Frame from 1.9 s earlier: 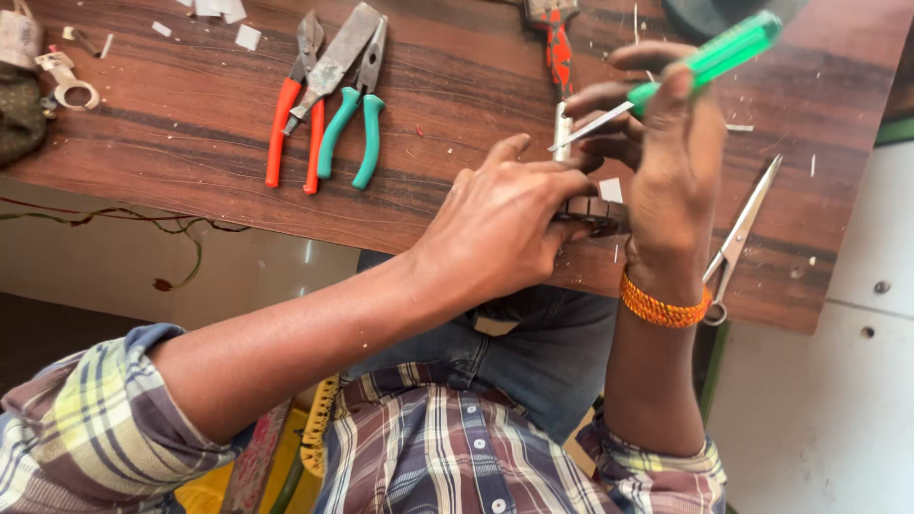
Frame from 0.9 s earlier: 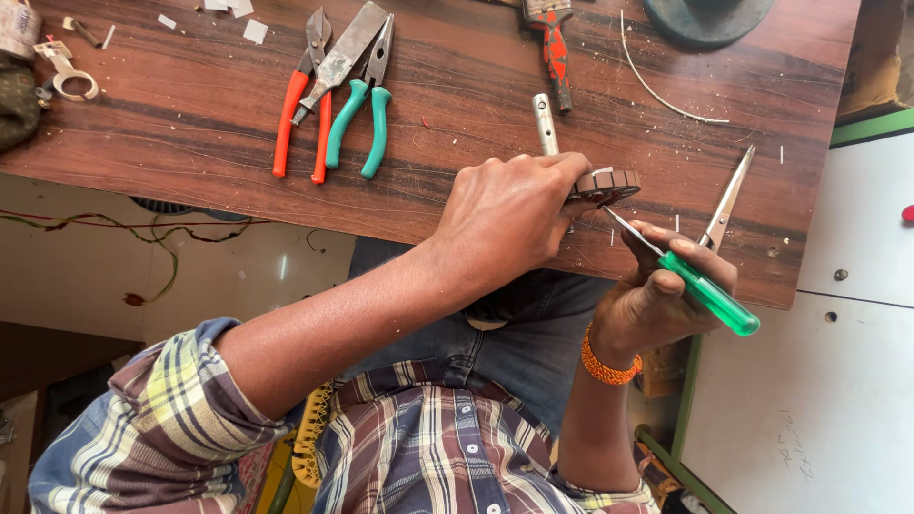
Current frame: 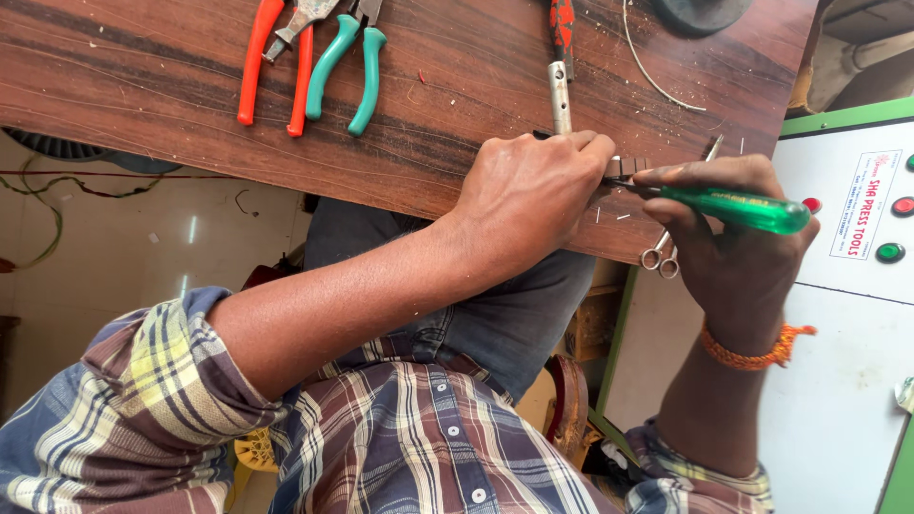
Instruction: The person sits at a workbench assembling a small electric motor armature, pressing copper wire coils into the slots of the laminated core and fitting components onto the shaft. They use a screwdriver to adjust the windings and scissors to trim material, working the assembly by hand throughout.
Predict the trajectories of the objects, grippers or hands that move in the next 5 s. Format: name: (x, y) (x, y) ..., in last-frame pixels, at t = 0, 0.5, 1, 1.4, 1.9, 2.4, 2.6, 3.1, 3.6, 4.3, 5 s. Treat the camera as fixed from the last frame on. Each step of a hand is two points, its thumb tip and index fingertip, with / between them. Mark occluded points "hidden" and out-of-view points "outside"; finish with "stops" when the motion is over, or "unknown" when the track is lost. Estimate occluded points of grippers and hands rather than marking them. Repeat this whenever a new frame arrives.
slotted motor core on metal shaft: (600, 167) (606, 168) (607, 167) (607, 167) (603, 167) (602, 167) (602, 169) (595, 157) (591, 152) (580, 169) (574, 198)
green-handled screwdriver: (710, 203) (743, 221) (719, 219) (733, 198) (736, 203) (729, 179) (726, 164) (711, 233) (652, 247) (648, 249) (669, 307)
left hand: (587, 185)/(581, 167) (580, 187)/(580, 167) (576, 189)/(579, 167) (575, 182)/(584, 164) (572, 181)/(582, 162) (578, 182)/(579, 163) (575, 183)/(581, 163) (588, 177)/(590, 137) (583, 175)/(588, 124) (569, 190)/(587, 131) (564, 213)/(593, 163)
right hand: (642, 197)/(674, 177) (677, 216)/(714, 193) (661, 212)/(688, 192) (672, 207)/(698, 191) (692, 208)/(713, 182) (691, 189)/(701, 170) (694, 187)/(699, 162) (704, 245)/(719, 216) (639, 233)/(657, 234) (647, 245)/(652, 233) (650, 304)/(673, 293)

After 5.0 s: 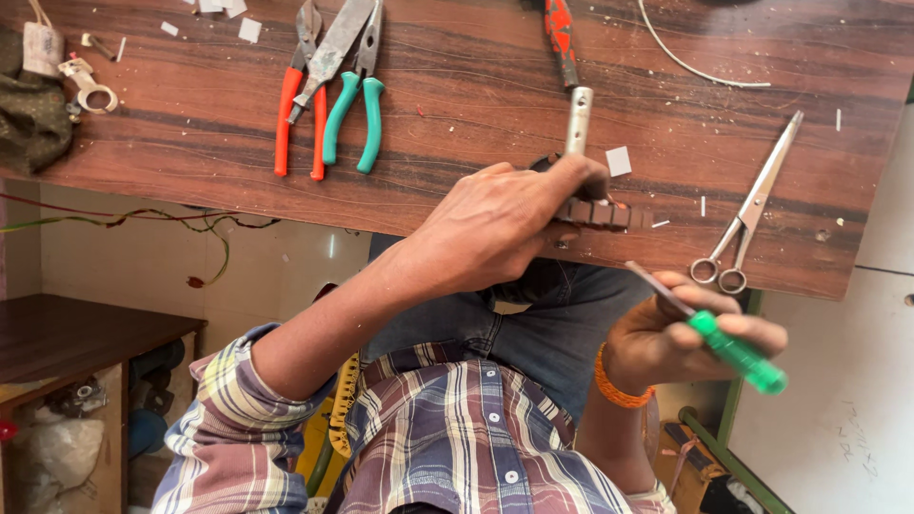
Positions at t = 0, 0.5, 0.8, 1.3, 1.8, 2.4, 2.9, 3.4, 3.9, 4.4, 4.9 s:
slotted motor core on metal shaft: (578, 211) (591, 183) (589, 184) (592, 198) (584, 232) (585, 244) (578, 256) (592, 203) (598, 183) (595, 192) (598, 201)
green-handled screwdriver: (710, 330) (632, 291) (622, 285) (614, 279) (579, 337) (712, 135) (651, 143) stops
small folded white insulation paper: hidden hidden hidden hidden hidden (596, 242) (596, 250) (757, 147) (663, 246) (603, 234) (603, 250)
left hand: (571, 227)/(594, 173) (574, 211)/(619, 147) (578, 210)/(622, 146) (583, 218)/(629, 166) (569, 263)/(637, 237) (557, 261)/(637, 203) (560, 262)/(638, 200) (580, 222)/(637, 108) (575, 206)/(613, 98) (571, 214)/(614, 120) (576, 218)/(624, 154)
right hand: (689, 325)/(730, 311) (606, 273)/(654, 290) (600, 265)/(642, 286) (594, 245)/(631, 269) (559, 324)/(589, 347) (698, 130)/(733, 112) (607, 250)/(602, 230) (753, 166)/(773, 140) (662, 235)/(687, 247) (609, 229)/(618, 242) (607, 241)/(630, 250)

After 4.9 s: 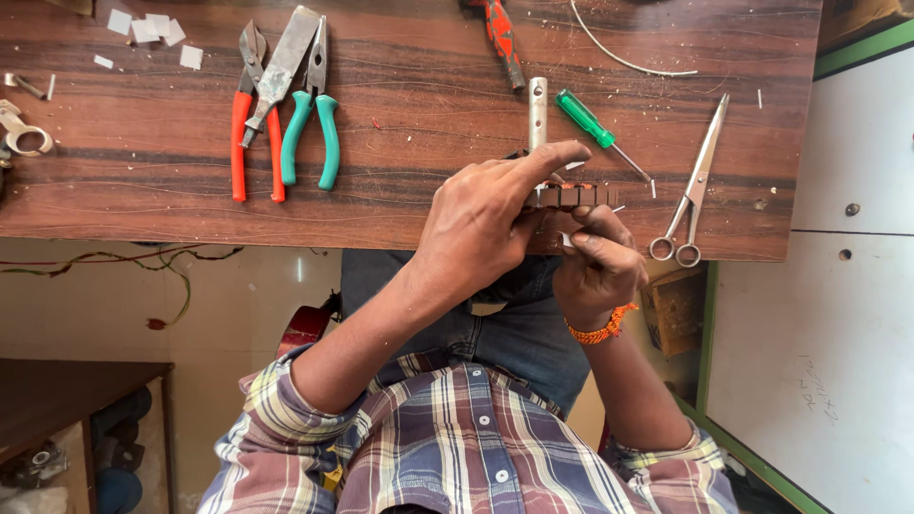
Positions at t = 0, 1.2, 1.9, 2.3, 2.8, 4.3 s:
slotted motor core on metal shaft: (557, 194) (562, 170) (564, 177) (568, 166) (571, 175) (574, 172)
small folded white insulation paper: (567, 240) (592, 183) (593, 190) (593, 182) (582, 188) (579, 189)
left hand: (538, 212)/(575, 147) (551, 179)/(585, 135) (556, 190)/(586, 146) (567, 184)/(573, 141) (544, 197)/(562, 169) (547, 192)/(551, 175)
right hand: (570, 231)/(592, 237) (603, 188)/(604, 183) (603, 194)/(614, 181) (603, 185)/(614, 176) (596, 197)/(600, 184) (579, 193)/(607, 186)

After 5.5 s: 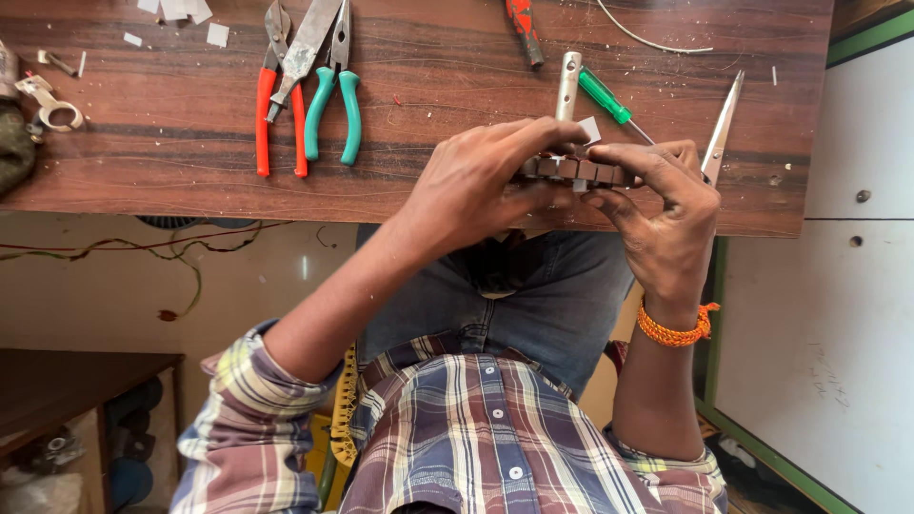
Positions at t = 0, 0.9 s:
slotted motor core on metal shaft: (568, 170) (570, 195)
left hand: (570, 206)/(577, 134) (573, 216)/(566, 174)
right hand: (577, 197)/(598, 148) (577, 206)/(599, 181)

